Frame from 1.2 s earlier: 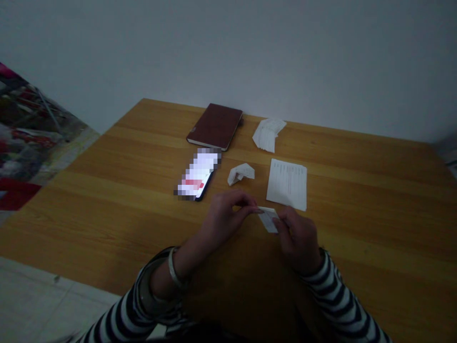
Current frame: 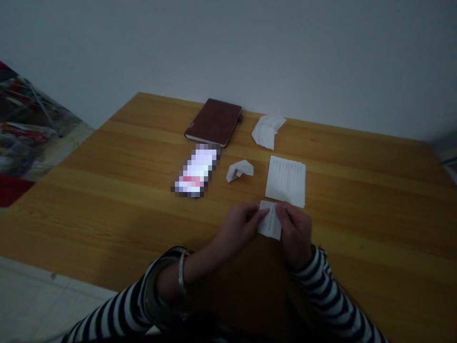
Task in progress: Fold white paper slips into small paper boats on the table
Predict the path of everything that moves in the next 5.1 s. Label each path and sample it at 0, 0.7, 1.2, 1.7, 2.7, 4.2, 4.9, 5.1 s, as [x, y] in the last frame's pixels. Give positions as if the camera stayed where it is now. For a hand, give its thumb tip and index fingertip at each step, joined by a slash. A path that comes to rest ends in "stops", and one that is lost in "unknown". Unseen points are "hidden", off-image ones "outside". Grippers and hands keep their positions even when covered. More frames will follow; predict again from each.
white paper slip: [270, 220] [264, 220] [264, 219] [266, 214] [256, 214] [266, 219] stops
left hand: [267, 210]/[262, 225] [263, 207]/[257, 219] [264, 205]/[265, 209] [266, 208]/[271, 202] [260, 199]/[265, 198] [264, 217]/[262, 183] [268, 214]/[260, 184] [270, 217]/[261, 185]
right hand: [277, 205]/[277, 222] [273, 207]/[271, 222] [272, 204]/[269, 217] [275, 206]/[273, 196] [266, 216]/[261, 200] [269, 210]/[265, 210] stops

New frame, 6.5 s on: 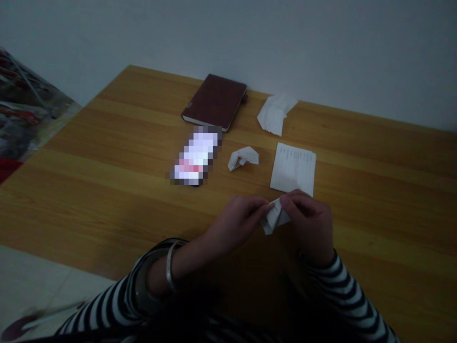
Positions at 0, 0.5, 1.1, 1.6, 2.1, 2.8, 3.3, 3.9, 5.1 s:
white paper slip: [276, 215] [273, 212] [276, 207] [279, 205] [276, 198] [281, 191] [269, 195] [280, 196] [283, 197]
left hand: [274, 206]/[271, 223] [275, 205]/[274, 220] [270, 202]/[267, 216] [269, 202]/[261, 219] [266, 196]/[263, 213] [264, 191]/[262, 179] [260, 187]/[271, 183] [275, 199]/[283, 187] [277, 197]/[292, 194]
right hand: [282, 198]/[279, 209] [276, 201]/[272, 207] [277, 201]/[275, 212] [282, 199]/[281, 215] [277, 202]/[275, 218] [281, 202]/[278, 205] [275, 208]/[268, 202] [284, 203]/[285, 209] [290, 199]/[294, 210]

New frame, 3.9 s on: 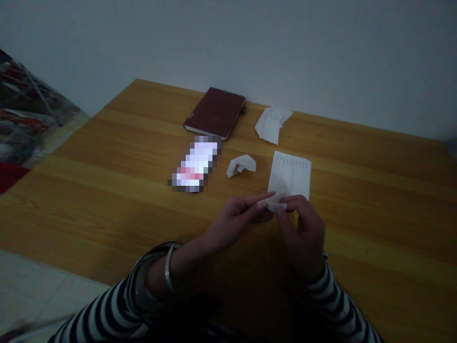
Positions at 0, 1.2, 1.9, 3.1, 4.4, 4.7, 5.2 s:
white paper slip: [275, 202] [278, 203] [278, 204] [275, 202] [271, 214] [274, 207] [270, 207]
left hand: [270, 205]/[279, 194] [271, 204]/[286, 200] [272, 205]/[283, 203] [262, 192]/[269, 212] [268, 204]/[267, 218] [270, 206]/[280, 207] [273, 208]/[280, 206]
right hand: [279, 209]/[280, 214] [284, 205]/[289, 216] [282, 205]/[288, 215] [270, 209]/[258, 216] [272, 206]/[275, 206] [276, 204]/[281, 200] [275, 205]/[273, 199]

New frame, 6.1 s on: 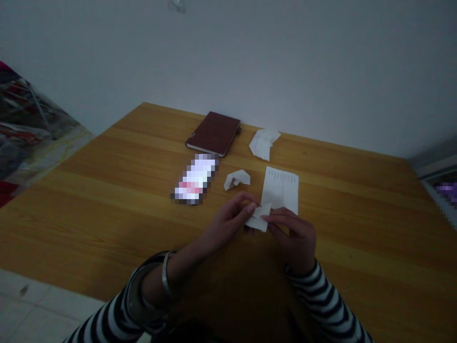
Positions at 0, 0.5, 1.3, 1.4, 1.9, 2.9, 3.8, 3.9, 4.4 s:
white paper slip: [258, 217] [267, 216] [266, 208] [267, 209] [266, 208] [265, 222] [263, 222] [263, 223] [259, 206]
left hand: [259, 210]/[259, 207] [254, 221]/[263, 222] [260, 208]/[255, 200] [261, 208]/[254, 198] [265, 218]/[262, 203] [257, 214]/[263, 212] [259, 217]/[259, 221] [261, 219]/[261, 222] [254, 208]/[255, 207]
right hand: [267, 223]/[262, 220] [274, 224]/[273, 222] [270, 214]/[277, 212] [270, 214]/[280, 209] [272, 211]/[273, 205] [270, 219]/[271, 220] [266, 212]/[260, 217] [265, 214]/[260, 220] [267, 212]/[262, 202]

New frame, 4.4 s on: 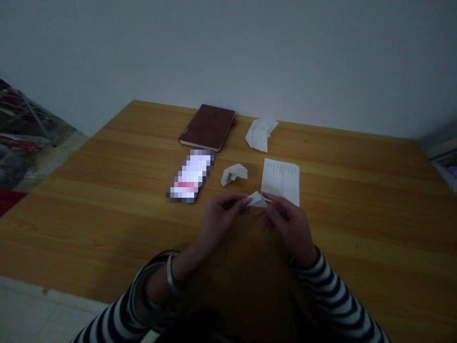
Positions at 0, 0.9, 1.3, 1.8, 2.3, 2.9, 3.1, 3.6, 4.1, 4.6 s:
white paper slip: [257, 200] [264, 210] [263, 211] [265, 207] [259, 210] [255, 206] [255, 206] [257, 205] [264, 206] [262, 207]
left hand: [252, 203]/[253, 202] [262, 212]/[267, 205] [262, 217]/[267, 206] [256, 212]/[264, 200] [252, 213]/[260, 209] [255, 221]/[259, 193] [254, 220]/[256, 191] [255, 219]/[257, 190] [259, 211]/[260, 199] [258, 209]/[257, 191]
right hand: [266, 206]/[261, 196] [269, 205]/[270, 196] [267, 207]/[265, 200] [262, 214]/[257, 197] [260, 210]/[251, 203] [261, 225]/[258, 197] [261, 225]/[259, 195] [263, 218]/[259, 200] [270, 205]/[274, 214] [260, 211]/[266, 196]

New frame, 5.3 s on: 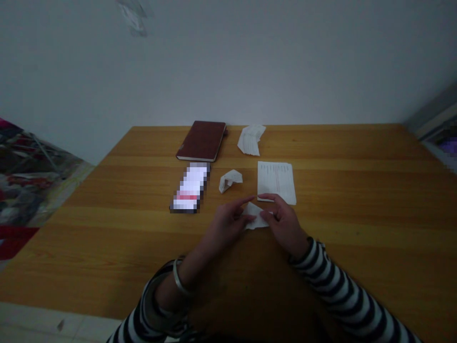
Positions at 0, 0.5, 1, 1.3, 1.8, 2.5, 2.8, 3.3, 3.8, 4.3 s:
white paper slip: [256, 215] [255, 210] [255, 205] [257, 205] [254, 203] [255, 206] [255, 209] [258, 209] [260, 211] [262, 213]
left hand: [254, 217]/[254, 197] [247, 202]/[249, 199] [244, 200]/[250, 196] [242, 201]/[249, 191] [252, 212]/[250, 196] [249, 208]/[253, 204] [251, 212]/[256, 210] [243, 208]/[249, 207] [250, 204]/[261, 206] [258, 215]/[263, 216]
right hand: [259, 211]/[258, 198] [266, 205]/[263, 206] [261, 210]/[257, 198] [271, 206]/[265, 207] [260, 212]/[259, 200] [260, 211]/[255, 206] [260, 211]/[256, 211] [267, 206]/[260, 203] [267, 204]/[262, 190] [270, 205]/[261, 196]

